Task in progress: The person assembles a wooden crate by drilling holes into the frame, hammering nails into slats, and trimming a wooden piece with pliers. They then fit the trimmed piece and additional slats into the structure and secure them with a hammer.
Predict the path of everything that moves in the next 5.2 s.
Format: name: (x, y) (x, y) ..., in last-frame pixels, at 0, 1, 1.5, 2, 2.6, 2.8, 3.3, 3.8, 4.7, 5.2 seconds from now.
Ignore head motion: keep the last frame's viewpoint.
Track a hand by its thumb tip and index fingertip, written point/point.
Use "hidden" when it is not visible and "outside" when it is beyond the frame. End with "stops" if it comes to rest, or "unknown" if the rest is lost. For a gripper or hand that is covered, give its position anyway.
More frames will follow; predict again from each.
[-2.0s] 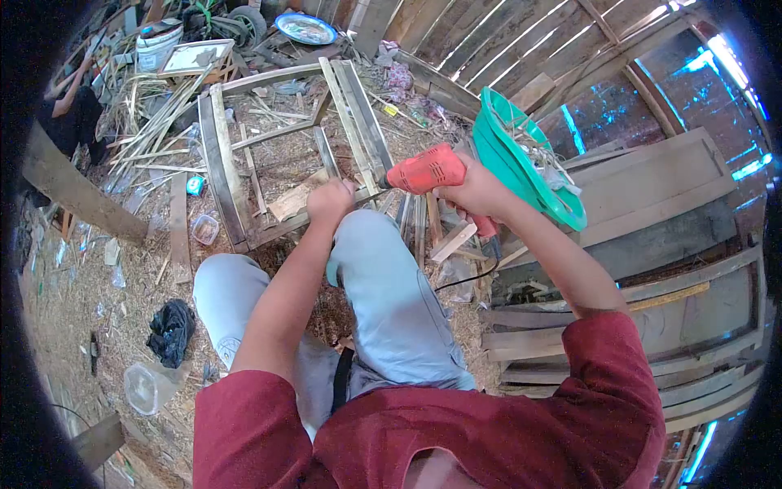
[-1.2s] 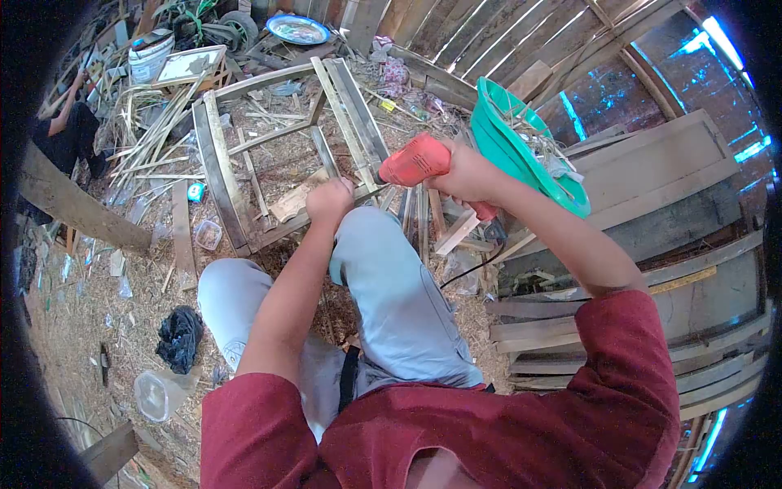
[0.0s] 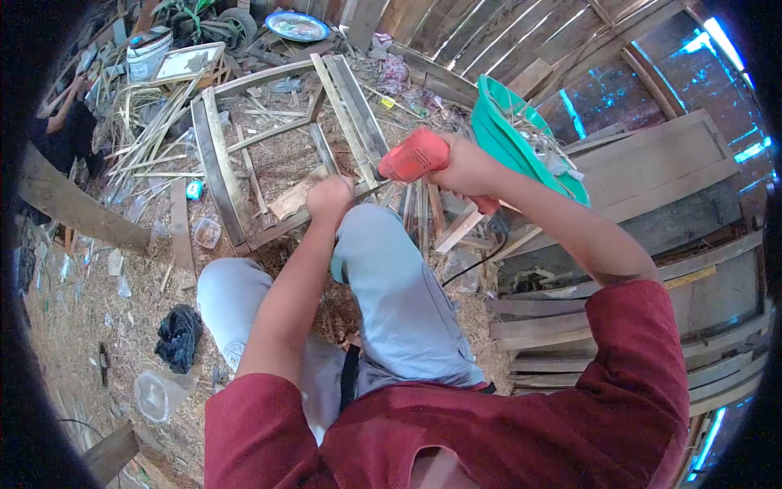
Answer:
right hand: (425, 179)/(422, 156) (423, 178)/(416, 150) (420, 177)/(416, 149) (424, 175)/(417, 149) (431, 177)/(418, 162) (431, 175)/(424, 166) (431, 170)/(425, 158) (429, 174)/(427, 163) stops

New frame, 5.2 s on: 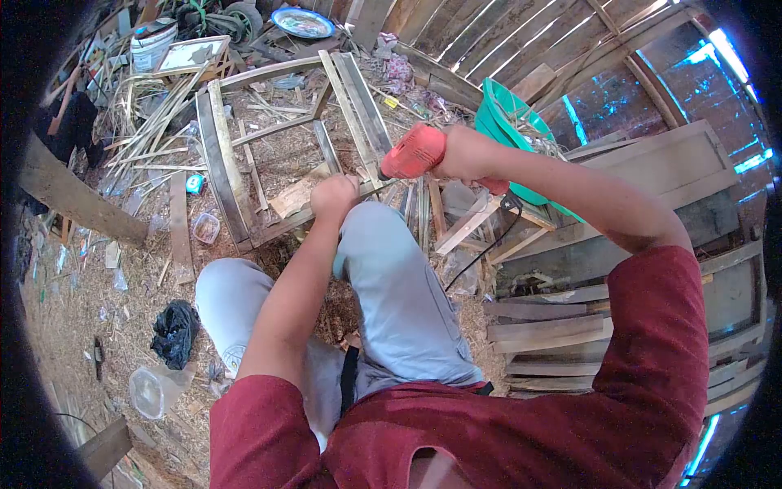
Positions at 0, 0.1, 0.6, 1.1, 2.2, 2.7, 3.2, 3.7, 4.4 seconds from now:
red electric drill: (418, 152) (418, 153) (417, 155) (417, 154) (416, 154) (415, 153) (420, 154) (428, 145) (438, 229)
left hand: (350, 183)/(345, 191) (350, 183)/(343, 191) (350, 179)/(342, 191) (350, 179)/(343, 191) (351, 179)/(343, 193) (350, 179)/(343, 190) (350, 177)/(341, 189) (348, 173)/(342, 188) (322, 147)/(312, 154)
right hand: (437, 177)/(440, 166) (437, 177)/(439, 165) (436, 177)/(441, 167) (438, 174)/(442, 162) (436, 180)/(439, 169) (435, 178)/(438, 167) (439, 178)/(441, 169) (446, 170)/(441, 155) (431, 234)/(433, 232)

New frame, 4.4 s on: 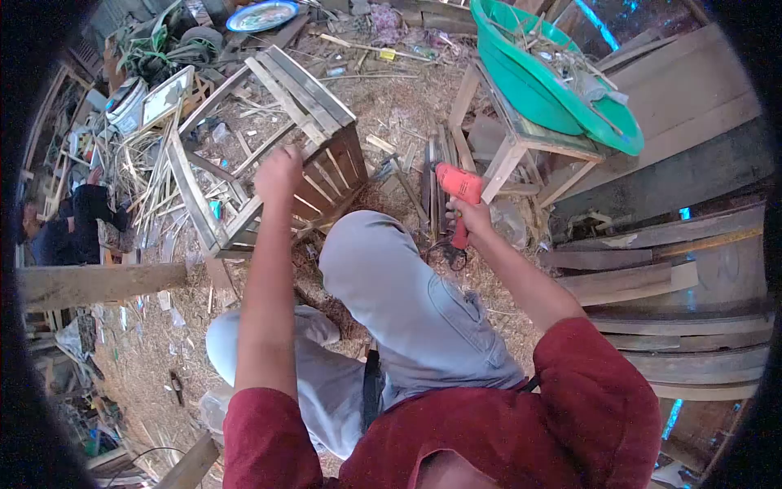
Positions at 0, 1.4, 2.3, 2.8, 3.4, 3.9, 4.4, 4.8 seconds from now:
red electric drill: (461, 189) (426, 232) stops
wooden-handled hammer: (404, 187) (397, 178) (462, 131) (324, 154) (338, 74) (341, 71) (321, 92) (324, 92)
left hand: (289, 150)/(284, 159) (245, 136)/(251, 132) (217, 117)/(219, 115) (209, 189)/(211, 176) (298, 107)/(298, 102) (298, 115)/(298, 113) stops
right hand: (451, 200)/(454, 195) (403, 201)/(405, 194) (478, 188)/(470, 173) (365, 235)/(345, 217) (352, 103)/(358, 112) (346, 97)/(351, 104) (330, 121)/(337, 128) (334, 121)/(344, 128)

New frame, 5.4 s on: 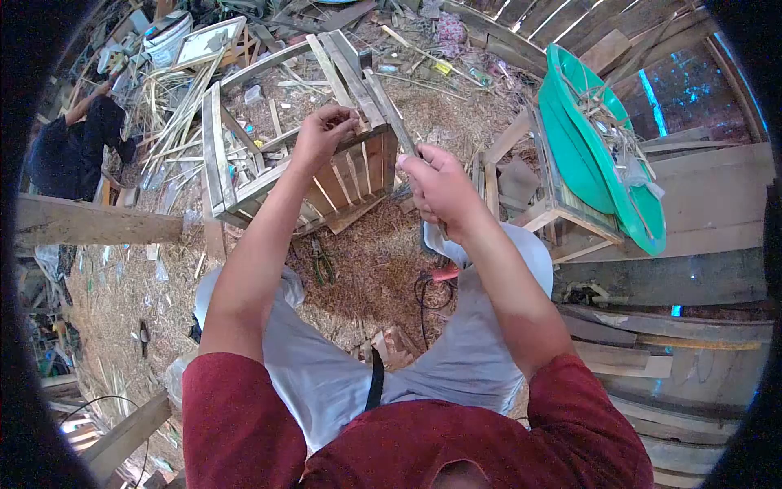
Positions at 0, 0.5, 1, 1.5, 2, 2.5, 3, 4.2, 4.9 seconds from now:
wooden-handled hammer: (392, 117) (389, 126) (384, 137) (382, 145) (387, 147) (386, 146) (386, 147) (385, 142) (393, 141)
right hand: (399, 158)/(408, 168) (404, 162)/(400, 179) (406, 173)/(406, 190) (406, 179)/(405, 195) (410, 178)/(409, 198) (409, 179)/(408, 197) (410, 178)/(408, 198) (407, 174)/(404, 195) (414, 172)/(411, 197)

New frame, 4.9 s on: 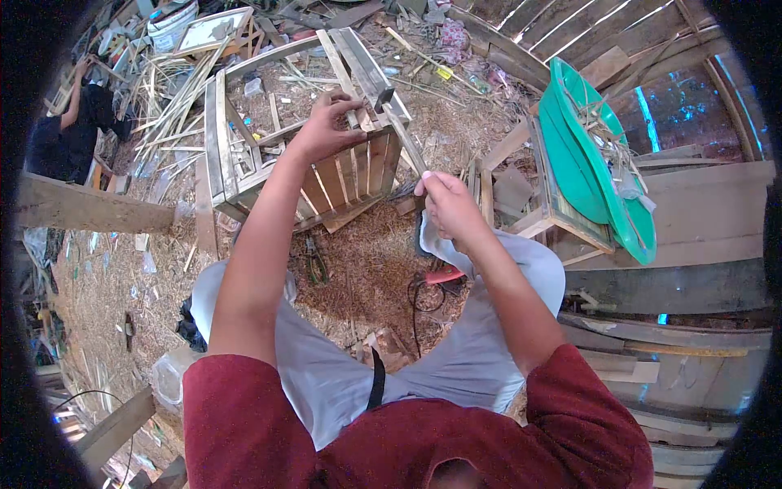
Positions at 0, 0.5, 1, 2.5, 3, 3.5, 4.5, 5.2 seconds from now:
wooden-handled hammer: (407, 142) (405, 147) (404, 143) (400, 147) (399, 153) (401, 152) (405, 167) (402, 168)
left hand: (362, 134)/(361, 102) (363, 142)/(363, 97) (347, 149)/(362, 100) (349, 148)/(363, 101) (352, 148)/(363, 100) (351, 150)/(363, 101) stops
right hand: (426, 174)/(421, 198) (424, 178)/(418, 202) (422, 177)/(417, 201) (420, 178)/(415, 203) (419, 180)/(415, 204) (422, 180)/(415, 203) (416, 187)/(401, 210) (412, 185)/(398, 209)

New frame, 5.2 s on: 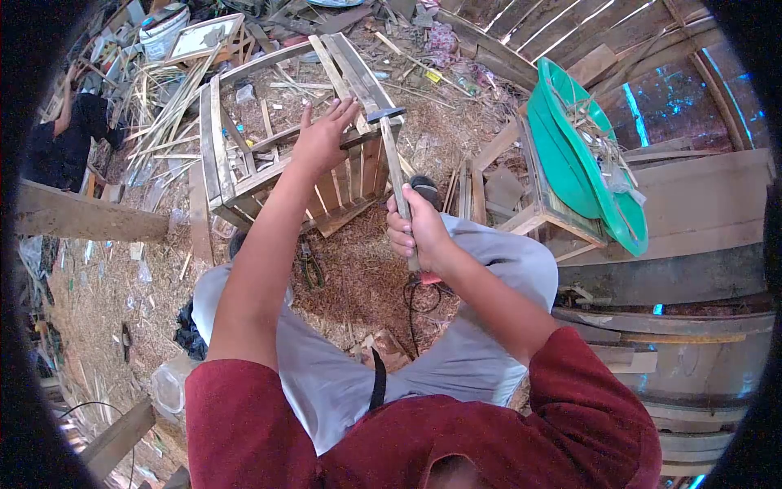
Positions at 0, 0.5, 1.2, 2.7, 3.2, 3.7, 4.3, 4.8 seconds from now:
wooden-handled hammer: (396, 169) (395, 168) (395, 169) (394, 147) stops
right hand: (406, 185)/(393, 208) (407, 185)/(393, 209) (406, 187)/(393, 210) (416, 177)/(414, 203) stops

